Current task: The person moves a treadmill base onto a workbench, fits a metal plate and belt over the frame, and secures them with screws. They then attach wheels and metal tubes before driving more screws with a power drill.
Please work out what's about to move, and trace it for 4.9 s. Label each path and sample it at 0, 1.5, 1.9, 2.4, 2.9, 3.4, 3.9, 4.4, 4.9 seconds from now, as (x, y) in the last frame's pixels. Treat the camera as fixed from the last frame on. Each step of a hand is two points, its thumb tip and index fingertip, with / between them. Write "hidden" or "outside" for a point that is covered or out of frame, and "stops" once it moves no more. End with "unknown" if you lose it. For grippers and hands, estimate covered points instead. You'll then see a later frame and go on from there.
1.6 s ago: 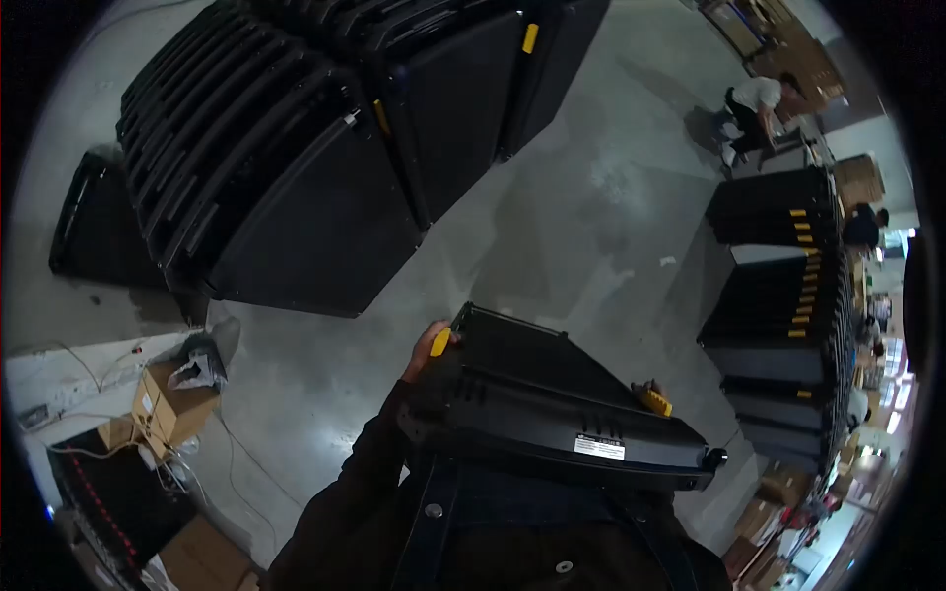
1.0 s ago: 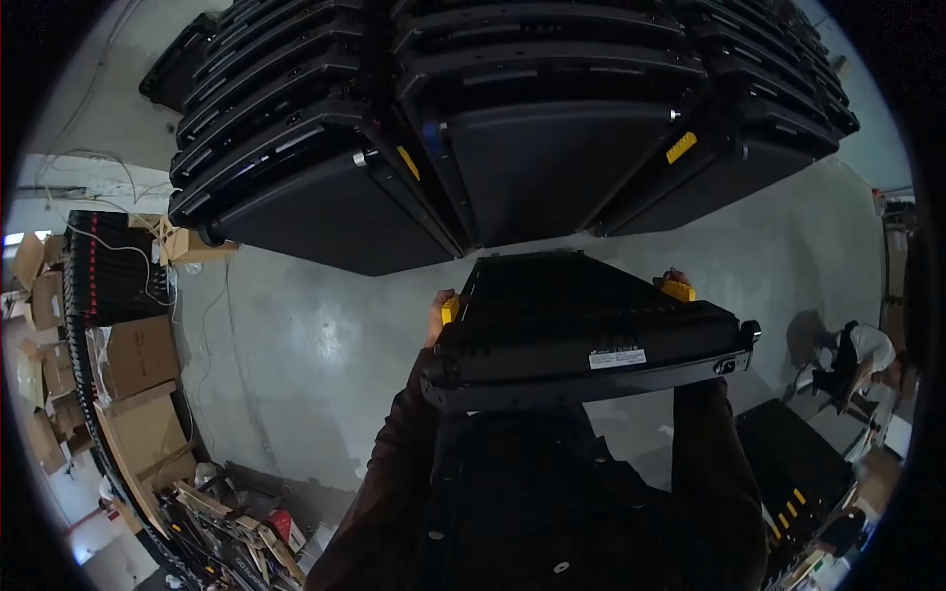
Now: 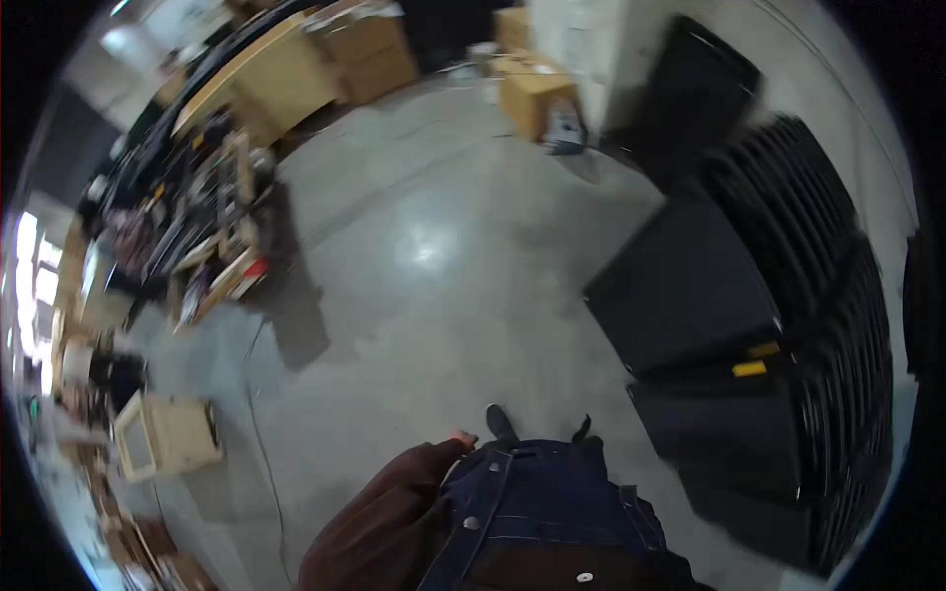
black perforated pad sheet with white edge: hidden (229, 205) (232, 182) (216, 127) (201, 126) (203, 123) (200, 125) (192, 142) (196, 160)
left hand: (478, 436)/(472, 442) (251, 192)/(260, 191) (230, 189)/(239, 184) (220, 130)/(220, 133) (202, 132)/(203, 132) (201, 130)/(202, 132) (198, 131)/(200, 133) (193, 147)/(196, 149) (195, 168)/(197, 169)
right hand: (634, 440)/(625, 446) (235, 189)/(243, 188) (237, 173)/(240, 175) (215, 126)/(213, 126) (199, 128)/(198, 126) (190, 138)/(191, 138) (186, 134)/(181, 135) (188, 146)/(187, 146) (180, 182)/(183, 179)

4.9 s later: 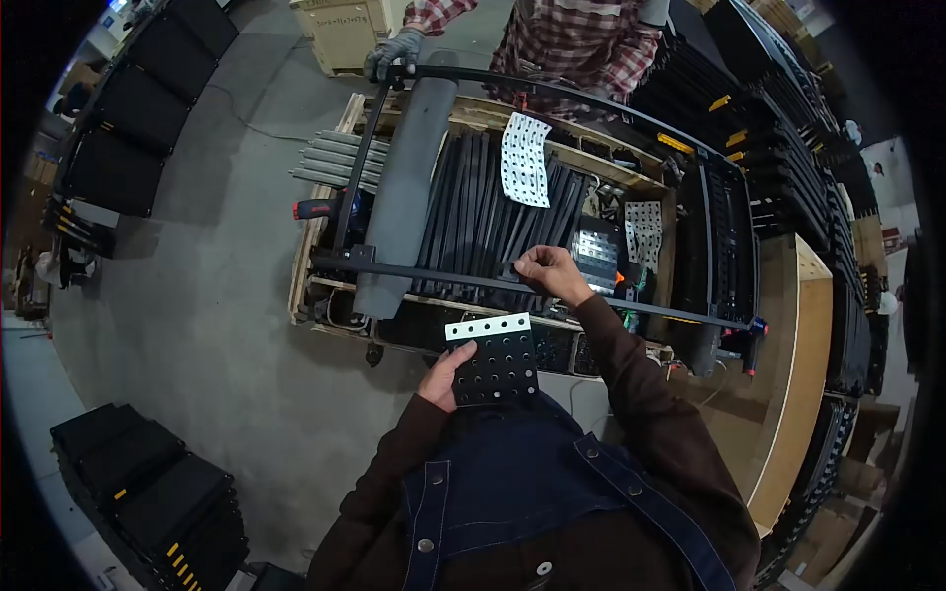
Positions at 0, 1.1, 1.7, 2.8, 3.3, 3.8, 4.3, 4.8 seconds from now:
black perforated pad sheet with white edge: (492, 362) (414, 360) (333, 360) (345, 299) (353, 315) (353, 315) hidden hidden
long black strip: hidden hidden hidden hidden (553, 257) (590, 413) (687, 265) (650, 217)
UREVO treadmill deck with belt: hidden hidden hidden hidden (578, 80) (578, 80) (545, 154) (542, 170)
left hand: (474, 345)/(489, 338) (395, 345)/(418, 333) (321, 358)/(330, 347) (349, 309)/(334, 296) (388, 392)/(382, 385) (496, 382)/(497, 375) (601, 282)/(600, 254) (598, 285)/(591, 259)
right hand: (517, 263)/(526, 272) (441, 325)/(439, 314) (366, 240)/(376, 244) (524, 291)/(539, 294) (536, 287)/(539, 291) (629, 469)/(620, 478) (683, 308)/(684, 284) (647, 257)/(647, 239)

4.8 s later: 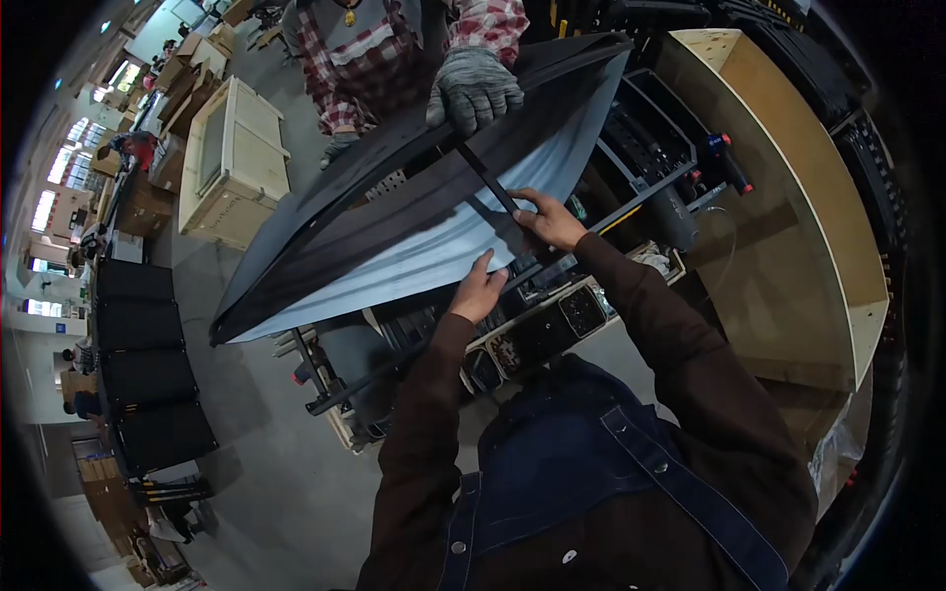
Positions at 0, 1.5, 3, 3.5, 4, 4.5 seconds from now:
UREVO treadmill deck with belt: (421, 207) (456, 217) (446, 219) (457, 228) (443, 220) (443, 220)
orange pneumatic screwdriver: hidden hidden hidden hidden (681, 247) (694, 267)
left hand: (504, 270)/(489, 251) (404, 318)/(418, 322) (310, 385)/(301, 379) (307, 394)/(305, 399) (480, 427)/(488, 432) (526, 437)/(526, 443)
right hand: (516, 214)/(508, 196) (642, 171)/(642, 148) (647, 163)/(643, 149) (656, 170)/(657, 152) (686, 278)/(686, 281) (686, 254)/(683, 256)

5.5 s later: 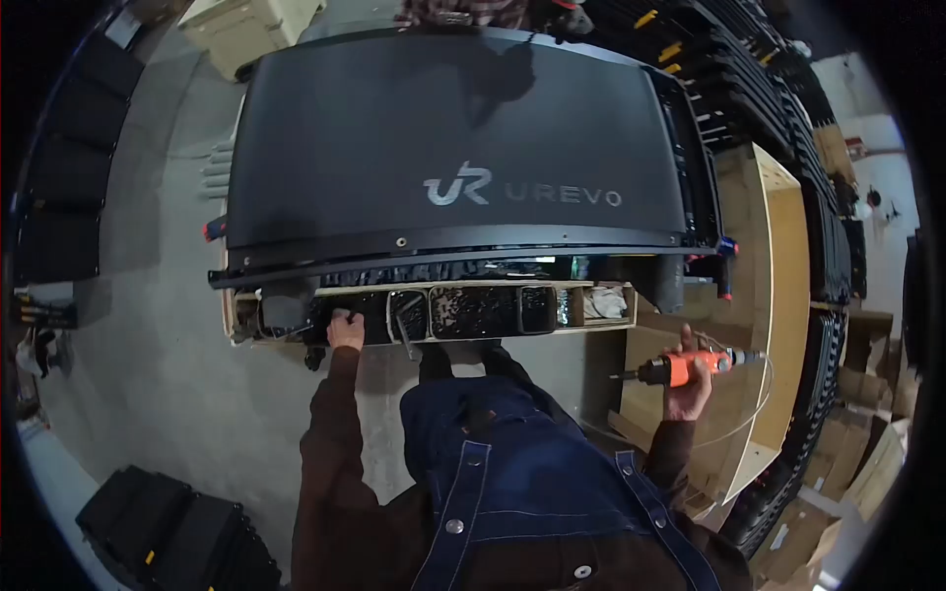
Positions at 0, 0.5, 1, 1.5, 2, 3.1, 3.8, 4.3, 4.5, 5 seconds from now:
orange pneumatic screwdriver: (687, 366) (690, 309) (682, 283) (697, 254) (657, 217) (624, 228) stops
L-shaped metal socket wrench: (404, 325) (404, 325) (404, 325) (404, 325) (404, 325) (397, 306) (398, 413) (430, 391) (471, 388) (560, 368)
left hand: (359, 314)/(352, 315) (553, 340)/(561, 327) (603, 315)/(603, 309) (592, 274)/(589, 268) (565, 237)/(588, 251) (402, 323)/(392, 320) (388, 380)/(394, 379) (423, 347)/(421, 343) (462, 343)/(455, 334) (547, 336)/(539, 319)
right hand: (699, 360)/(701, 335) (704, 293)/(697, 260) (687, 265)/(679, 249) (700, 239)/(701, 214) (627, 223)/(638, 186) (527, 290)/(528, 288) (413, 329)/(411, 323) (444, 314)/(435, 308) (489, 322)/(476, 317) (568, 320)/(562, 308)

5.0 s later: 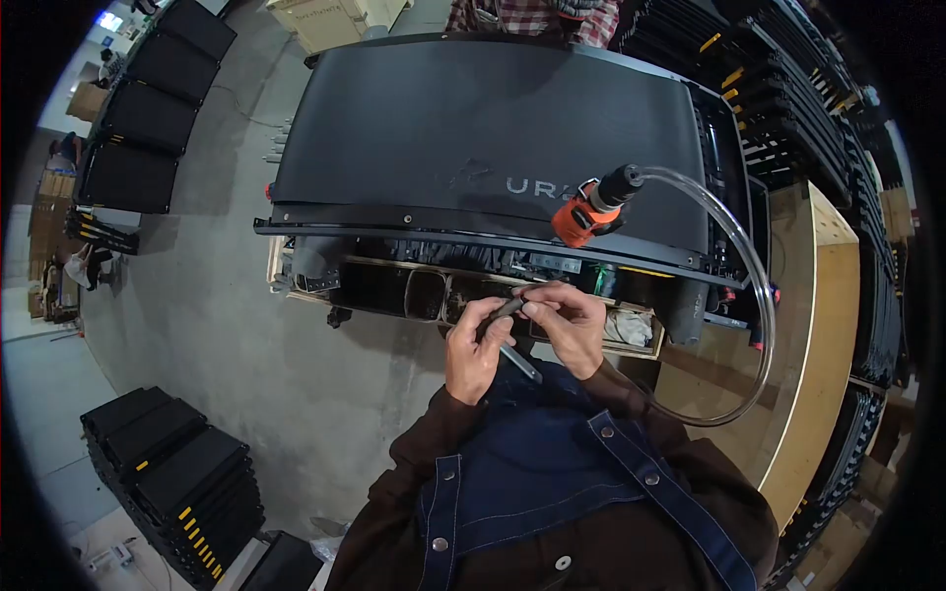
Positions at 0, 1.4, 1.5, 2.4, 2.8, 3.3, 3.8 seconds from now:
L-shaped metal socket wrench: (511, 352) (515, 309) (514, 310) (552, 298) (561, 305) (562, 301) (529, 274)
left hand: (509, 319)/(505, 303) (534, 317)/(526, 311) (534, 308)/(525, 311) (558, 244)/(570, 247) (562, 256)/(558, 243) (560, 250)/(561, 243) (554, 265)/(554, 261)
right hand: (529, 306)/(525, 293) (544, 317)/(546, 307) (567, 303)/(579, 280) (564, 208)/(583, 175) (563, 215)/(576, 182) (566, 219)/(578, 189) (552, 226)/(572, 168)

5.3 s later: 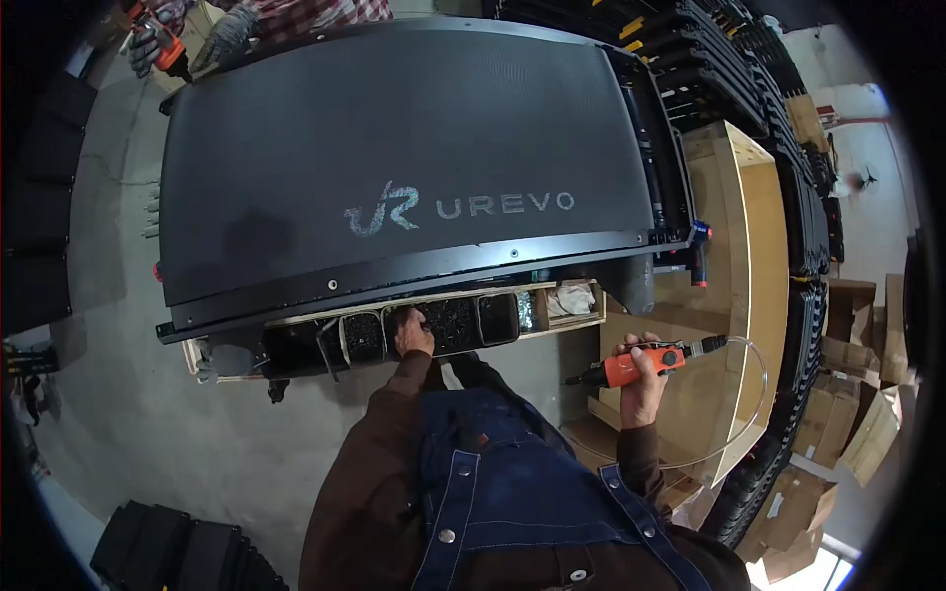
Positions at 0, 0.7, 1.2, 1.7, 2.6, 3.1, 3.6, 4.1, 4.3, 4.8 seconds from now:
orange pneumatic screwdriver: (639, 363) (615, 359) (609, 359) (623, 333) (732, 262) (708, 232) (709, 228) (718, 226) (724, 252) (669, 284)
left hand: (422, 330)/(419, 317) (432, 329)/(424, 314) (418, 323)/(426, 322) (501, 349)/(512, 345) (642, 235)/(654, 249) (621, 288)/(631, 288) (620, 294)/(627, 293) (581, 305)/(581, 302) (578, 304)/(582, 305) (588, 325)/(588, 316)
right hand: (638, 352)/(648, 334) (613, 347)/(622, 326) (606, 348)/(615, 325) (637, 322)/(639, 300) (734, 252)/(744, 235) (696, 233)/(704, 214) (700, 230)/(706, 203) (718, 227)/(722, 207) (739, 246)/(739, 223) (688, 270)/(682, 256)

